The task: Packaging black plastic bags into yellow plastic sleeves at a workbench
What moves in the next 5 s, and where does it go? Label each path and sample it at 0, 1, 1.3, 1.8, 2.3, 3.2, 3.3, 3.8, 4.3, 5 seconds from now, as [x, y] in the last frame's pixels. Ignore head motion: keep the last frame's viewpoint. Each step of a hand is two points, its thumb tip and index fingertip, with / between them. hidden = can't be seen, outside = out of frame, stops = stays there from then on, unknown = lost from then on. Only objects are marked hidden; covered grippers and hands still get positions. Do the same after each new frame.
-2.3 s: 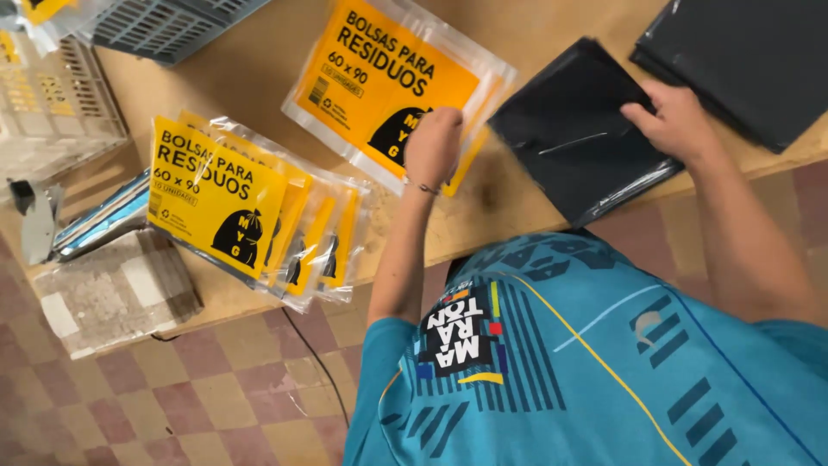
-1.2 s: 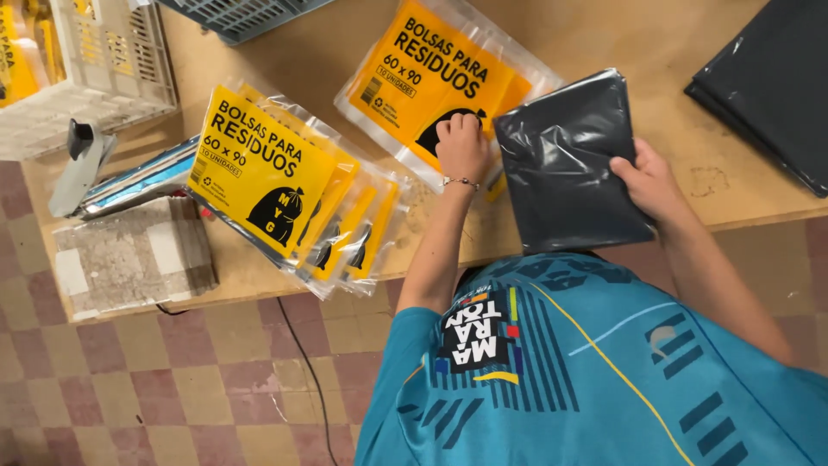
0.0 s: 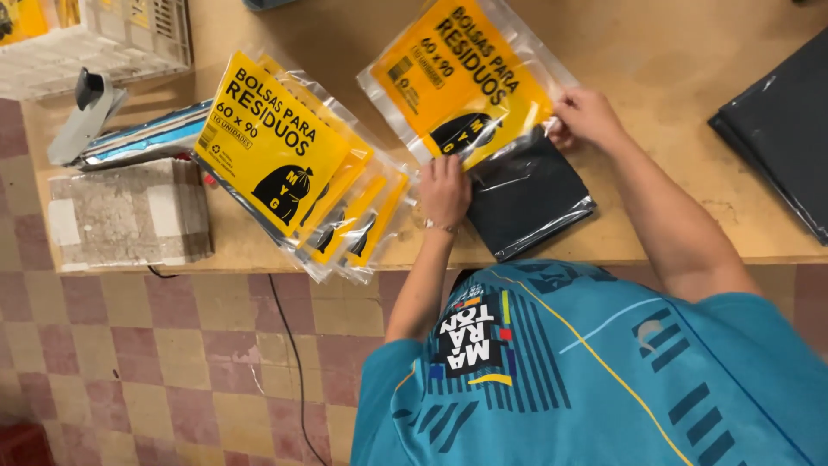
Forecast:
folded black plastic bags: [524, 192] [415, 169] hidden hidden hidden hidden hidden hidden hidden hidden
yellow printed plastic sleeve: [466, 83] [422, 130] [276, 141] [287, 144] stops
folded black plastic bags: [789, 129] [789, 129] outside [817, 146] [643, 187] [640, 185] [618, 174] [642, 176] [627, 178] [548, 191]
yellow printed plastic sleeve: hidden [504, 132] [504, 132] [504, 132] [504, 109] [497, 97] [499, 86] [490, 88] [494, 91] [482, 86]
left hand: [459, 169]/[459, 162] [327, 178]/[333, 151] [211, 166]/[223, 162] [405, 175]/[394, 164] [499, 178]/[491, 161] [509, 129]/[506, 132] [524, 140]/[513, 130] [512, 141]/[507, 153] [532, 134]/[521, 137] [513, 138]/[509, 130]
right hand: [557, 109]/[556, 116] [571, 167]/[556, 162] [733, 173]/[757, 159] [753, 175]/[750, 167] [665, 194]/[712, 161] [682, 195]/[684, 171] [663, 182]/[666, 160] [690, 193]/[699, 166] [660, 191]/[668, 180] [574, 192]/[576, 175]

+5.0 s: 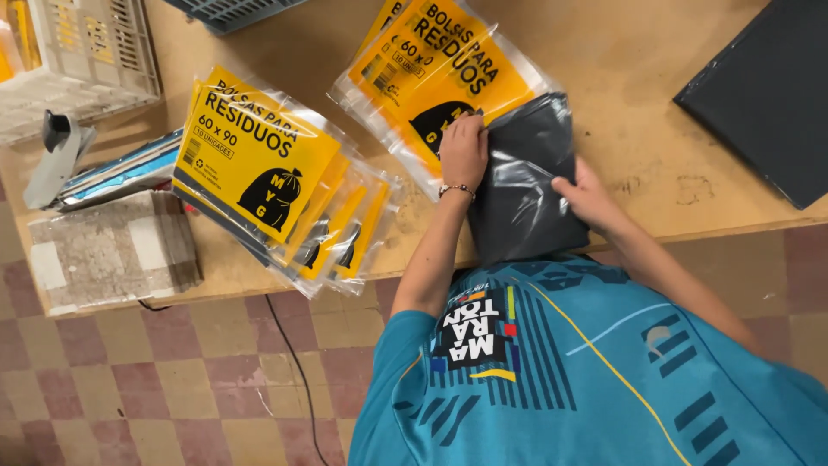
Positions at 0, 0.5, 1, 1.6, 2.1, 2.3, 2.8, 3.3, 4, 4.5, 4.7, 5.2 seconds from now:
folded black plastic bags: [525, 179] [501, 188] [511, 247] hidden hidden hidden hidden hidden hidden hidden hidden hidden
yellow printed plastic sleeve: [446, 80] [450, 73] [488, 169] [419, 216] [114, 206] [201, 181] [245, 178] [261, 220] [304, 262] [275, 326] [143, 416] outside
stack of filled yellow packages: [285, 185] [285, 185] [285, 185] [285, 185] [285, 185] [285, 185] [280, 183] [288, 211] [322, 242] [294, 299] [186, 370] outside
left hand: [486, 129]/[481, 122] [451, 154]/[448, 145] [458, 259]/[458, 249] [397, 236]/[402, 225] [115, 260]/[129, 247] [260, 231]/[262, 228] [242, 214]/[229, 227] [260, 250]/[250, 250] [294, 283]/[314, 291] [274, 330]/[278, 329] [180, 402]/[186, 381] outside
right hand: [551, 177]/[552, 160] [532, 108]/[543, 103] [564, 229]/[574, 238] [481, 188]/[492, 214] [208, 62]/[220, 79] [316, 141]/[329, 147] [268, 136]/[266, 87] [294, 182]/[295, 161] [297, 243]/[335, 227] [295, 288]/[317, 282] [182, 369]/[190, 360] outside

